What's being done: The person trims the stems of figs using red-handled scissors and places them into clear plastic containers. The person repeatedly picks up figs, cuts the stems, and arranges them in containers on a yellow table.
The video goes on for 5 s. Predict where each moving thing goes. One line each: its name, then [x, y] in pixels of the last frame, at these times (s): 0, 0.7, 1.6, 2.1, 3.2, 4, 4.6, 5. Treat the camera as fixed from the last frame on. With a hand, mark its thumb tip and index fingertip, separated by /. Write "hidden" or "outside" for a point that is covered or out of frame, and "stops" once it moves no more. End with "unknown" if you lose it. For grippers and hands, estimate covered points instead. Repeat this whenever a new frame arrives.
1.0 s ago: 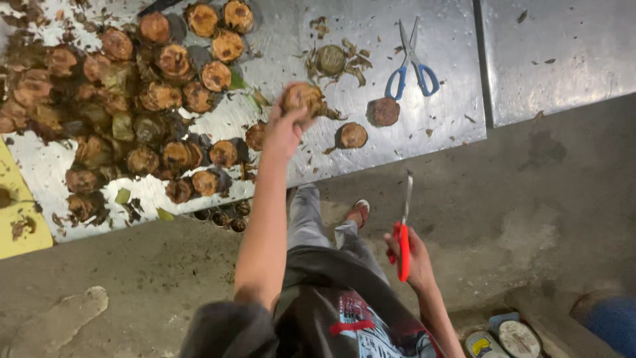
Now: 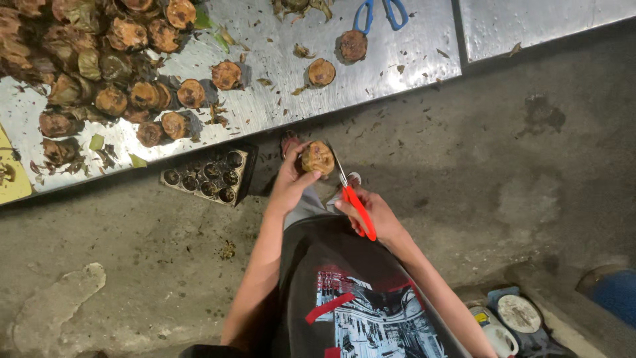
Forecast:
red-handled scissors: [351, 197] [347, 182] [361, 168] [382, 181] [388, 199] [328, 200] [335, 207] [375, 223]
round brown leaf-wrapped piece: [318, 158] [312, 158] [317, 96] stops
round brown leaf-wrapped piece: [227, 75] [227, 75] [259, 85] [300, 73] stops
round brown leaf-wrapped piece: [191, 93] [191, 93] [191, 93] [210, 94] [279, 55] stops
round brown leaf-wrapped piece: [174, 124] [174, 124] [174, 124] [174, 124] [181, 124] [253, 65] stops
round brown leaf-wrapped piece: [150, 133] [150, 133] [150, 133] [150, 133] [147, 132] [242, 91] stops
round brown leaf-wrapped piece: [161, 96] [161, 96] [161, 96] [161, 96] [161, 96] [161, 96] [161, 96] [191, 122]
round brown leaf-wrapped piece: [144, 95] [144, 95] [144, 95] [144, 95] [144, 95] [144, 95] [159, 92] [169, 109]
left hand: [316, 172]/[310, 145] [302, 137]/[313, 160] [263, 86]/[248, 85] [216, 98]/[201, 94] [189, 142]/[157, 118] [184, 104]/[184, 114] [185, 100]/[188, 112] [207, 121]/[189, 126]
right hand: [339, 204]/[341, 203] [334, 193]/[345, 180] [345, 169]/[354, 168] [366, 182]/[374, 180] [367, 199]/[375, 198] [311, 201]/[323, 197] [320, 210]/[331, 209] [358, 223]/[367, 220]

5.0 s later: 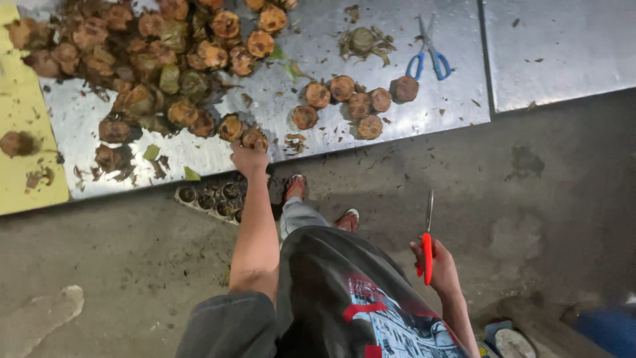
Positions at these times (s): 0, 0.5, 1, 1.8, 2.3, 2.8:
red-handled scissors: [427, 245] [420, 243] [404, 242] [406, 247] [407, 246] [393, 234]
round brown leaf-wrapped piece: [254, 140] [308, 169] [408, 196] [402, 201] [396, 202] [381, 198]
left hand: [258, 140]/[239, 143] [295, 164]/[294, 154] [390, 209]/[382, 177] [378, 200]/[377, 183] [372, 185]/[374, 187] [371, 185]/[363, 183]
right hand: [412, 244]/[417, 242] [404, 245]/[409, 238] [395, 243]/[389, 242] [399, 241]/[393, 248] [395, 246]/[398, 238] [382, 238]/[386, 232]

